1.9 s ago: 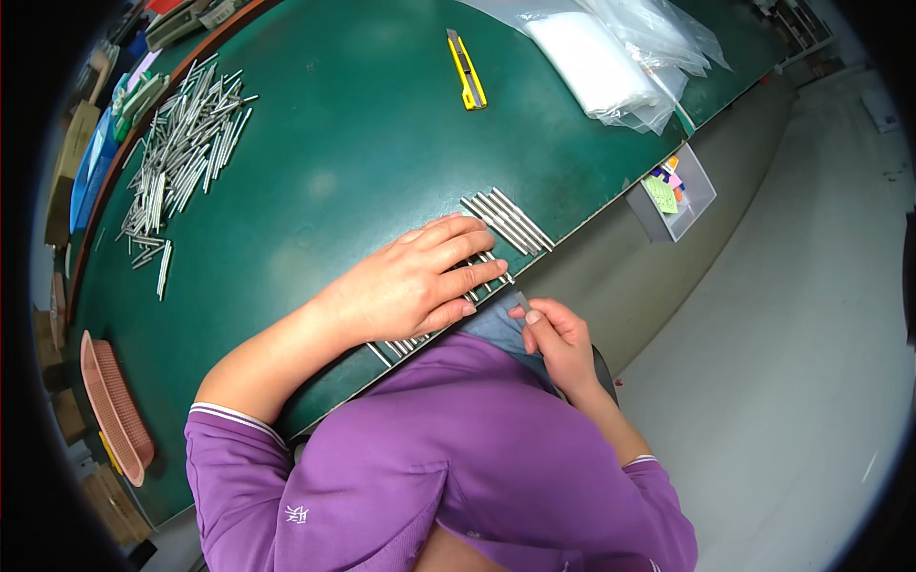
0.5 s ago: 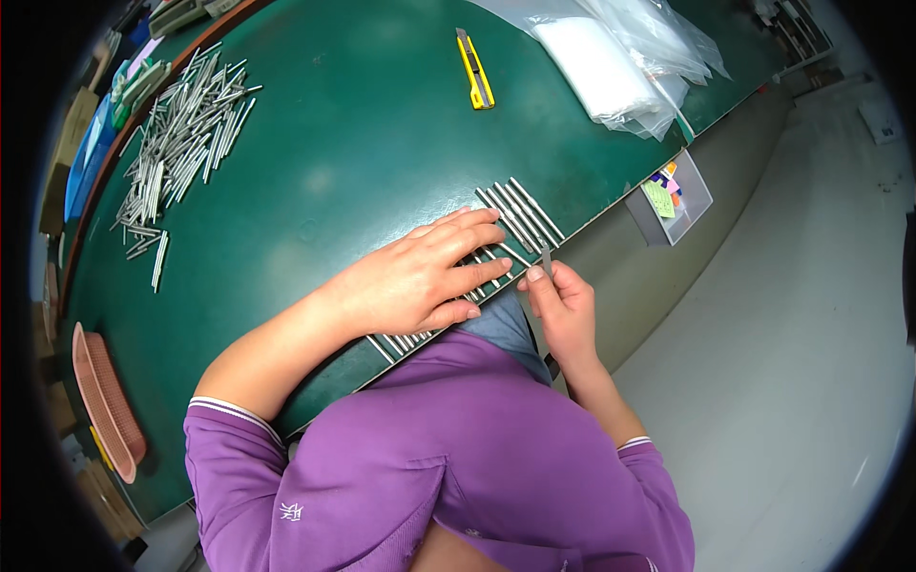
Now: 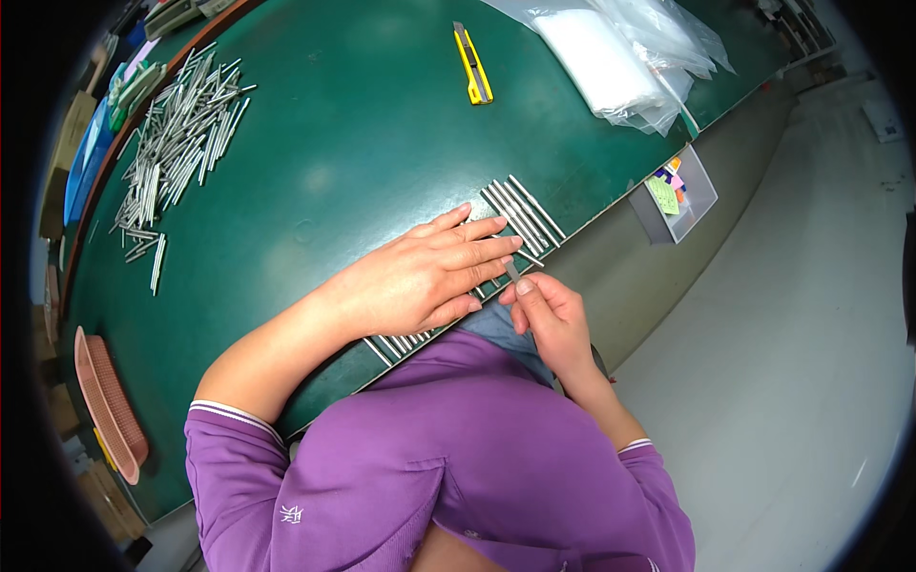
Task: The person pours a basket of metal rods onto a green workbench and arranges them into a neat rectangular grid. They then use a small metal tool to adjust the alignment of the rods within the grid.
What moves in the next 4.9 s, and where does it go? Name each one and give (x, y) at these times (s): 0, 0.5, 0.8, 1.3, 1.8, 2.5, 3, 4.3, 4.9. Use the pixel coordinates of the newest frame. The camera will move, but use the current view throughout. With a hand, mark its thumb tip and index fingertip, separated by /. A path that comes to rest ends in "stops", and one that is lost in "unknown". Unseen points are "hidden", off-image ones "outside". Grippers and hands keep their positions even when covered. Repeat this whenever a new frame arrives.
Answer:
small flat metal blade: (514, 275) (514, 277) (523, 299) (513, 281) (522, 303) (507, 287) stops
thin metal rod: hidden hidden (488, 278) (488, 278) (488, 278) (486, 271) (485, 270) (504, 268) (504, 268)
thin metal rod: hidden hidden hidden hidden hidden (472, 279) (472, 279) (487, 273) (490, 274)
left hand: (470, 309)/(508, 265) (467, 306)/(493, 263) (466, 303)/(488, 264) unknown
right hand: (518, 283)/(502, 302) (517, 285)/(500, 305) (525, 305)/(508, 320) (518, 292)/(505, 309) (527, 307)/(513, 323) (512, 294)/(497, 314) stops

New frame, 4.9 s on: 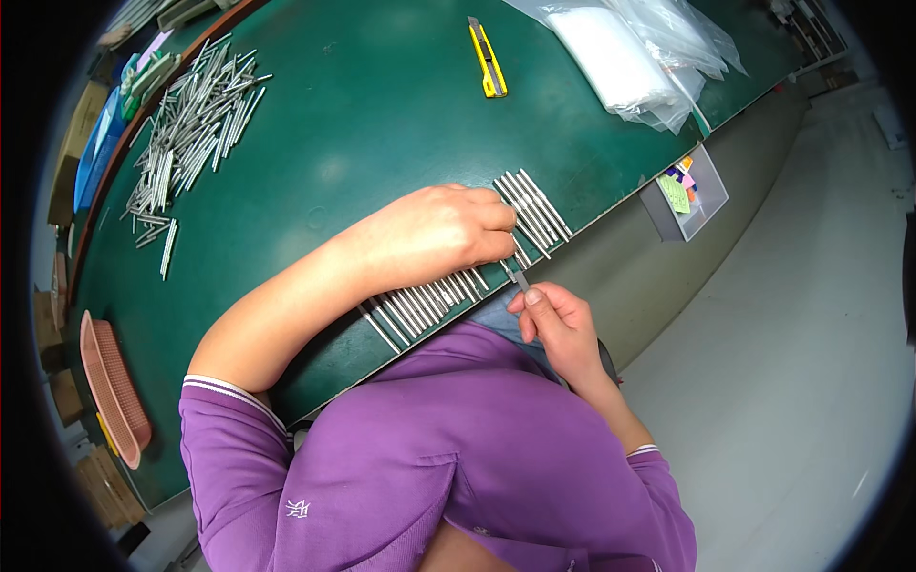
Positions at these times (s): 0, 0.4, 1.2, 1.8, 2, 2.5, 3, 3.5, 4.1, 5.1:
small flat metal blade: (522, 282) (525, 294) (526, 308) (663, 167) outside hidden hidden hidden hidden (500, 286)
left hand: (483, 263)/(493, 249) (494, 263)/(497, 253) (496, 260)/(500, 251) (482, 263)/(479, 251) (485, 265)/(484, 252) (503, 273)/(493, 265) (508, 273)/(491, 266) (514, 272)/(498, 270) (499, 269)/(484, 269) (484, 273)/(481, 264)
right hand: (525, 292)/(510, 310) (527, 301)/(514, 316) (529, 310)/(515, 326) (651, 178)/(643, 184) outside unknown

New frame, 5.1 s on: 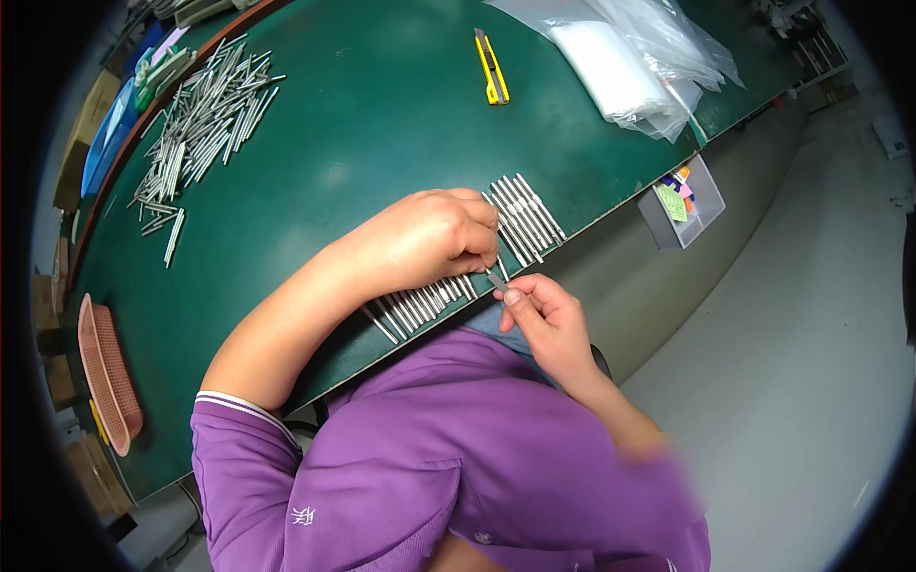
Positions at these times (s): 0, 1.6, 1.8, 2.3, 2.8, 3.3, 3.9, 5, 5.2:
small flat metal blade: (498, 283) (515, 317) (509, 313) (510, 294) (493, 288) (496, 296) (508, 315) (498, 290) (508, 312)
thin metal rod: (485, 269) (488, 273) (486, 255) (497, 254) stops
thin metal rod: (467, 283) (467, 283) (467, 283) (480, 273) (481, 272) (481, 274) (482, 263) (497, 267) (497, 267)
thin metal rod: hidden hidden hidden (462, 287) (462, 287) (462, 287) (462, 287) (484, 275) (484, 275)
right hand: (507, 293)/(498, 296) (523, 319)/(513, 319) (515, 320)/(503, 318) (516, 306)/(504, 306) (503, 300)/(490, 302) (505, 306)/(495, 304) (512, 322)/(500, 323) (507, 303)/(497, 303) (512, 315)/(502, 313)

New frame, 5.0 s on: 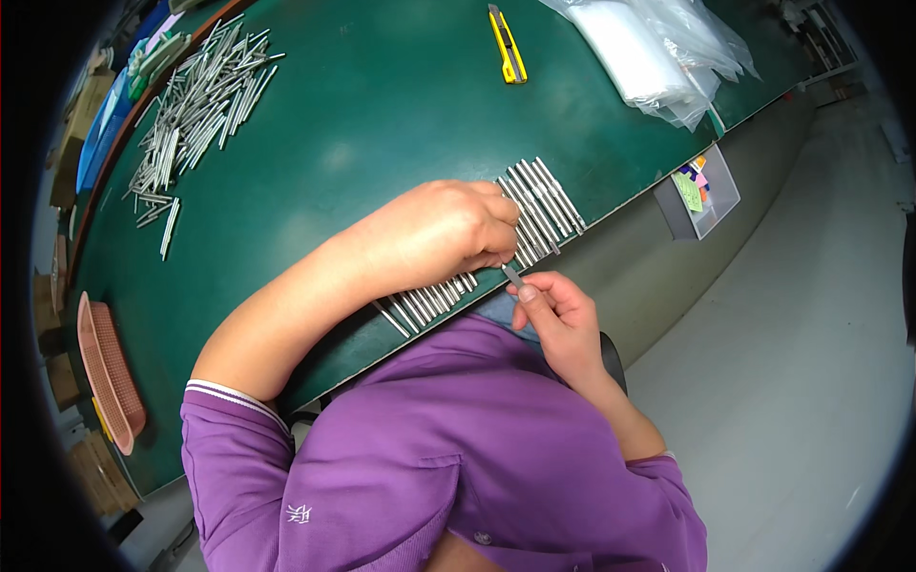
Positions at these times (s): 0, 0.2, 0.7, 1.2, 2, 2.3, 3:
small flat metal blade: (514, 279) (523, 302) (515, 283) (521, 289) (522, 301) (517, 292) (522, 287)
thin metal rod: (469, 276) (469, 276) (469, 276) (469, 276) (487, 263) (491, 264) (497, 266)

